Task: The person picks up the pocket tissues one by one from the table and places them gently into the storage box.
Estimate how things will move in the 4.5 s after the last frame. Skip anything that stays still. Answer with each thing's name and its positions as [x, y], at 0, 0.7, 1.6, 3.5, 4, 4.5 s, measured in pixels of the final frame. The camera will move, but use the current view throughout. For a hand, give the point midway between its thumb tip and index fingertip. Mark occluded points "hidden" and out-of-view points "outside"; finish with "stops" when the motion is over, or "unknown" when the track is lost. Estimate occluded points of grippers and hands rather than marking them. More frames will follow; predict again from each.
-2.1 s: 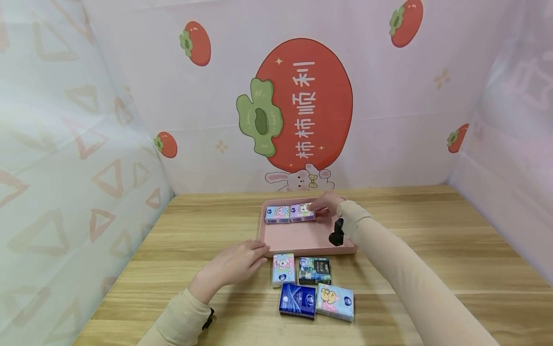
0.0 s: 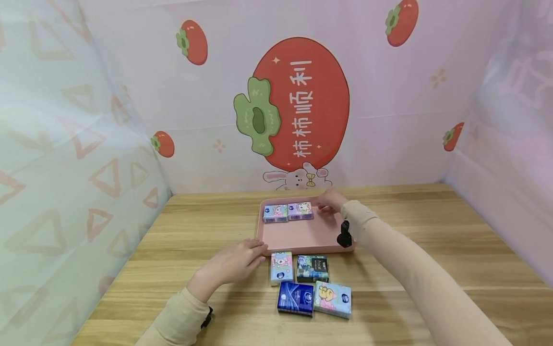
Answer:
right hand: [311, 204] [319, 208] [327, 219] [332, 278] [334, 294] [336, 301]

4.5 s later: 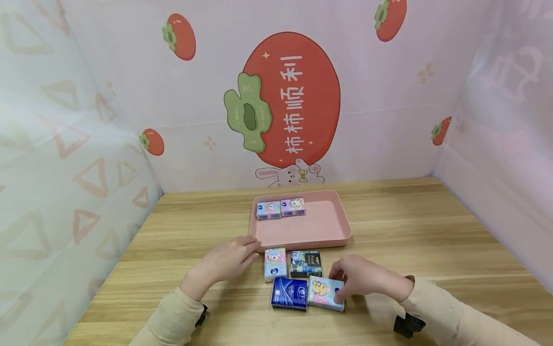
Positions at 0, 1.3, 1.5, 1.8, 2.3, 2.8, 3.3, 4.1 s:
light blue tissue pack with yellow cartoon: [327, 293] [327, 295] [328, 294] [329, 295] [330, 290] [331, 284] [332, 273] [330, 256]
right hand: [330, 296] [332, 297] [332, 296] [332, 294] [334, 289] [335, 283] [336, 271] [334, 254]

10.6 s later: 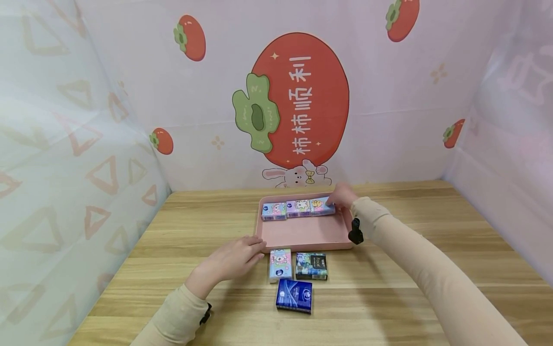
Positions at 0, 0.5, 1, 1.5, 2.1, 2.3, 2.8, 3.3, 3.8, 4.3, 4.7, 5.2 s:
right hand: [326, 204] [327, 205] [328, 203] [325, 201] [330, 197] [331, 198] [329, 208] [323, 219] [318, 231] [318, 242] [317, 250] [316, 260]

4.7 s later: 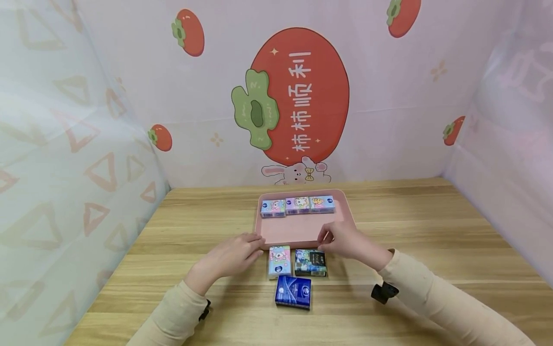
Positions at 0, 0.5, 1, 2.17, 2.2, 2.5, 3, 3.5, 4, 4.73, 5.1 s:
dark green floral tissue pack: [311, 262] [311, 262] [310, 262] [311, 263] [311, 263] [311, 263] [311, 264] [311, 265] [311, 264] [314, 256] [314, 250]
right hand: [316, 248] [315, 257] [314, 261] [315, 265] [315, 265] [315, 265] [315, 267] [316, 264] [316, 262] [318, 254] [317, 246]

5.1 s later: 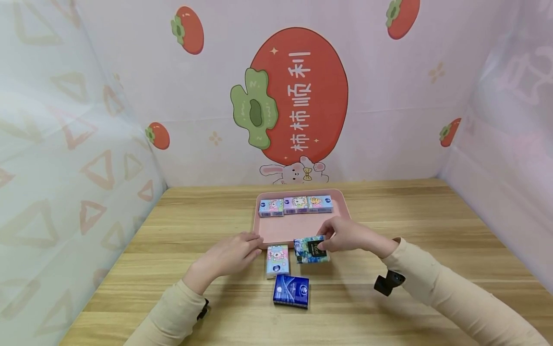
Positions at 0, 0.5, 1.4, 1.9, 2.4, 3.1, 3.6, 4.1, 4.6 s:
dark green floral tissue pack: [312, 250] [308, 237] [302, 224] [298, 223] [294, 221] [288, 219] [284, 219] [280, 219] [276, 220]
right hand: [315, 246] [312, 234] [306, 221] [302, 219] [297, 218] [291, 216] [286, 215] [282, 214] [280, 212]

